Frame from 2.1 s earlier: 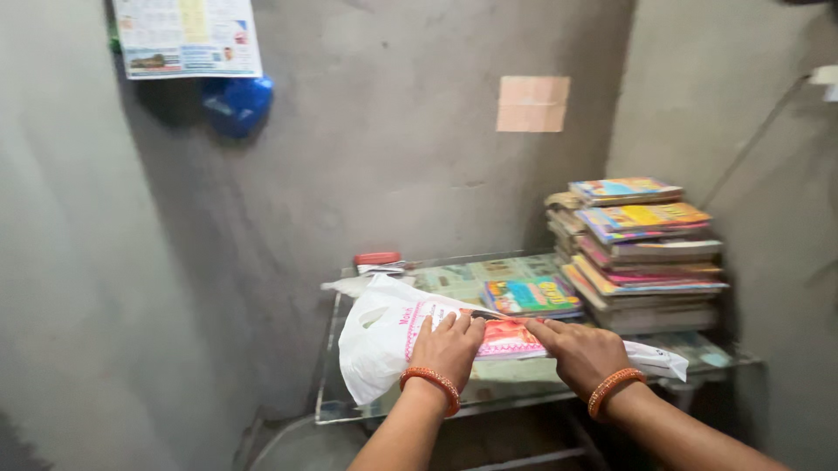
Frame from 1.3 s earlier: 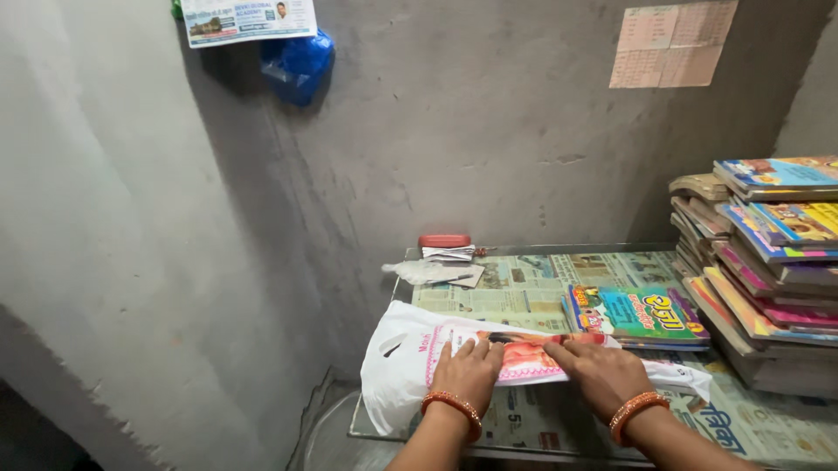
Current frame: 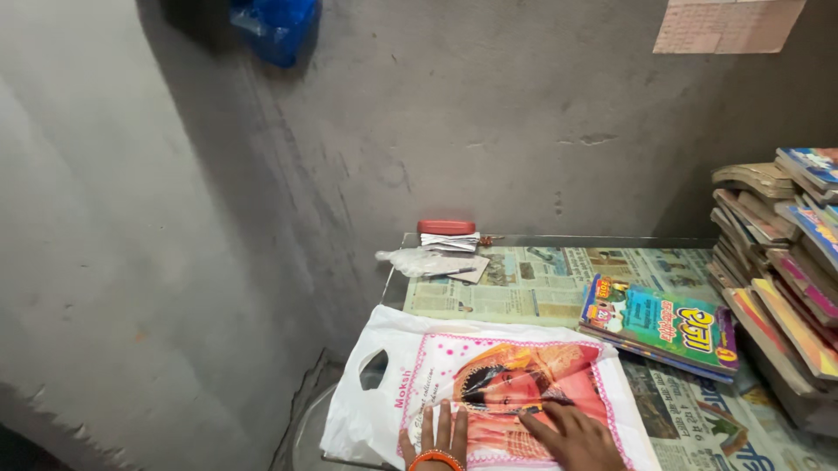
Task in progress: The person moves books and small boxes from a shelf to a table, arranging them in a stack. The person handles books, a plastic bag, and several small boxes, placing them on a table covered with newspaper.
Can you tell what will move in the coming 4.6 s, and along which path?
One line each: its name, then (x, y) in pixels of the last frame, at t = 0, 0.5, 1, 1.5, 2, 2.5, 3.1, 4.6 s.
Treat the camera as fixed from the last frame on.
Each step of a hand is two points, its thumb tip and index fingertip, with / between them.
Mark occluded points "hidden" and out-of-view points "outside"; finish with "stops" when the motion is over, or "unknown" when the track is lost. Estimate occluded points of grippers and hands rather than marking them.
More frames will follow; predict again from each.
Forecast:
left hand: (461, 456)/(460, 412) outside/(461, 406) outside/(491, 410) outside/(506, 452) outside/(505, 424) outside/(505, 424) outside/(690, 457) unknown
right hand: (550, 451)/(525, 414) outside/(529, 426) outside/(552, 453) outside/(556, 463) outside/(553, 447) outside/(543, 447) outside unknown

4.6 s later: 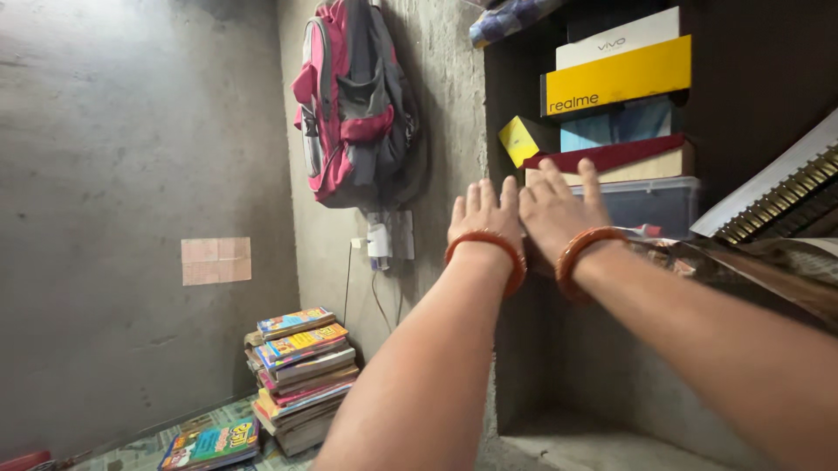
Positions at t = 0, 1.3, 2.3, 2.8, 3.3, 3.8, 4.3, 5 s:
flat black Wildhorn box: hidden hidden hidden hidden hidden (600, 1) outside outside
left hand: (511, 222)/(507, 173) (577, 139)/(550, 84) (612, 76)/(569, 53) (625, 60)/(587, 61) (613, 32)/(569, 38) (601, 17)/(552, 18) outside/(545, 7) outside
right hand: (537, 211)/(527, 188) (598, 149)/(607, 72) (639, 75)/(656, 28) (647, 66)/(666, 14) (635, 27)/outside outside outside outside

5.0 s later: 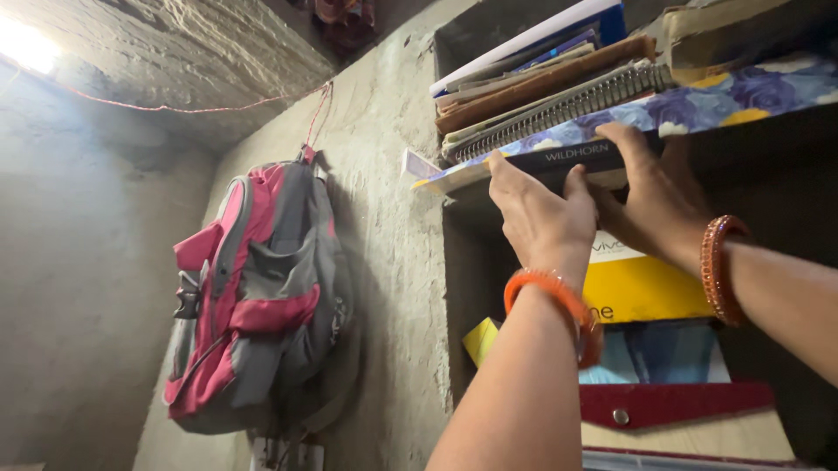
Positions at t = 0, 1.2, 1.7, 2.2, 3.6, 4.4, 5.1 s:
flat black Wildhorn box: (574, 165) (460, 215) (313, 288) outside hidden hidden hidden
left hand: (581, 168)/(487, 154) (412, 202)/(352, 184) (258, 300)/(217, 281) outside unknown
right hand: (577, 189)/(605, 122) (443, 263)/(479, 185) (297, 371)/(343, 291) outside outside unknown

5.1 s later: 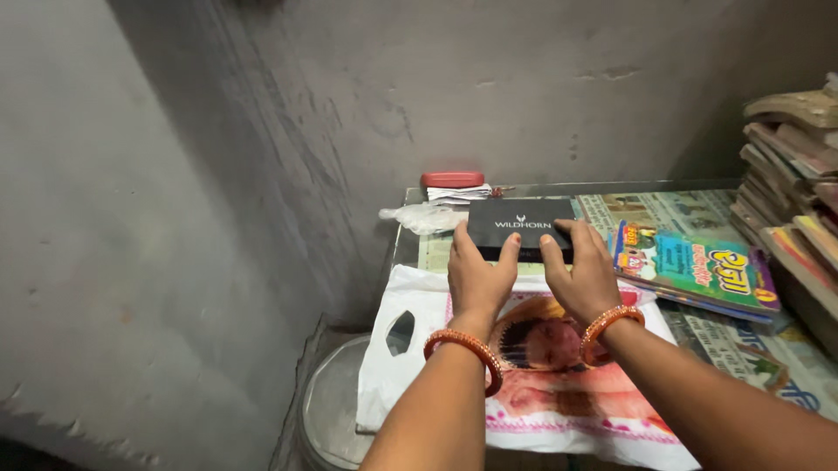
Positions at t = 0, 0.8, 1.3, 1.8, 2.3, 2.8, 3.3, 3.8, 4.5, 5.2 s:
flat black Wildhorn box: (521, 228) (484, 273) (484, 278) (516, 295) (516, 295) (516, 295) (516, 295) hidden hidden hidden
left hand: (515, 239)/(465, 221) (500, 304)/(466, 281) (499, 312)/(465, 286) (496, 325)/(472, 288) (536, 276)/(503, 235) (719, 176)/(691, 90) unknown
right hand: (548, 240)/(559, 223) (531, 305)/(541, 289) (526, 311)/(538, 292) (527, 320)/(538, 291) (562, 281)/(576, 241) (753, 182)/(785, 102) unknown

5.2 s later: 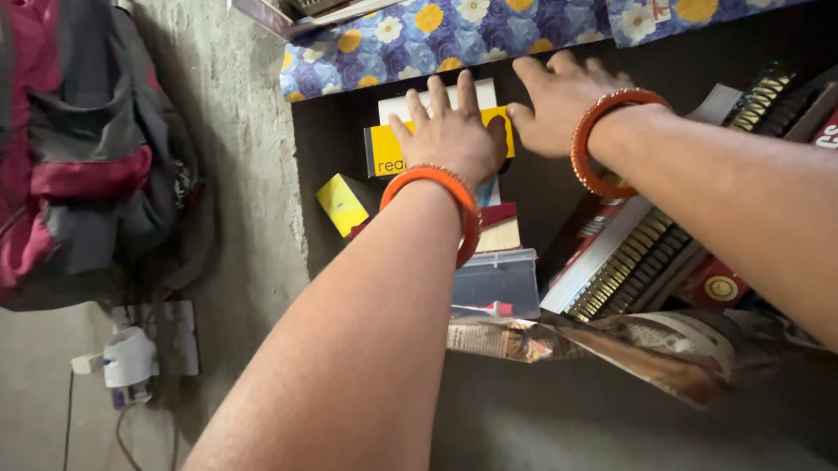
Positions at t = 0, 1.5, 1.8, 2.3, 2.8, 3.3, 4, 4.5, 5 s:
white Vivo phone box: (437, 99) (437, 99) (464, 104) (462, 95) (457, 97) (458, 109) (459, 108) (453, 102) (436, 121)
thick black box: hidden (453, 79) (455, 78) (455, 72) (450, 70) (454, 68) (455, 69) (447, 73) (429, 74)
left hand: (504, 115)/(461, 70) (476, 142)/(397, 108) (452, 89)/(392, 96) (468, 86)/(406, 89) (463, 105)/(398, 73) (463, 134)/(404, 45) (450, 135)/(409, 42) (439, 122)/(407, 60) (425, 133)/(373, 46)
right hand: (516, 112)/(527, 61) (490, 130)/(512, 88) (491, 100)/(521, 52) (479, 92)/(506, 56) (466, 98)/(499, 53) (457, 110)/(481, 38) (445, 127)/(481, 26) (442, 117)/(486, 53) (428, 135)/(461, 35)

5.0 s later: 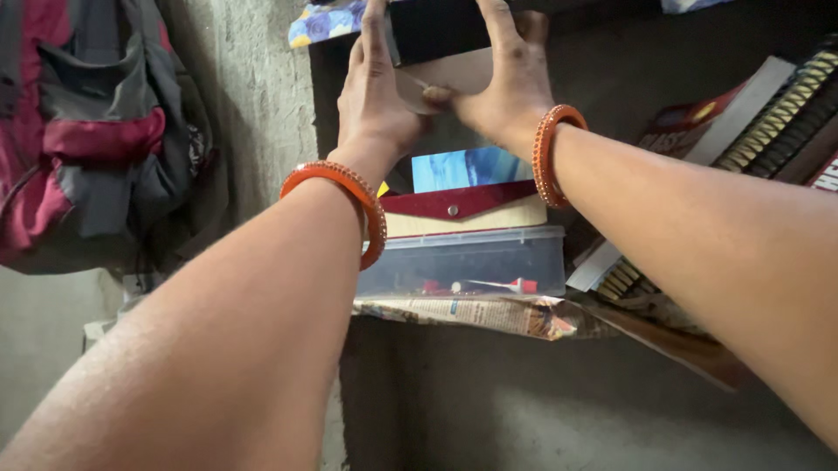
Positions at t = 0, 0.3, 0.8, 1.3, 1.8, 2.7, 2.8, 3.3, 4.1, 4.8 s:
white Vivo phone box: (443, 79) (429, 70) (361, 36) (132, 22) outside hidden hidden hidden hidden hidden
thick black box: (439, 29) (424, 22) outside outside outside hidden hidden hidden hidden hidden
left hand: (433, 97)/outside (422, 89)/outside (357, 71)/outside (134, 103)/outside unknown
right hand: (436, 99)/outside (418, 90)/outside (347, 58)/outside (118, 16)/outside outside unknown

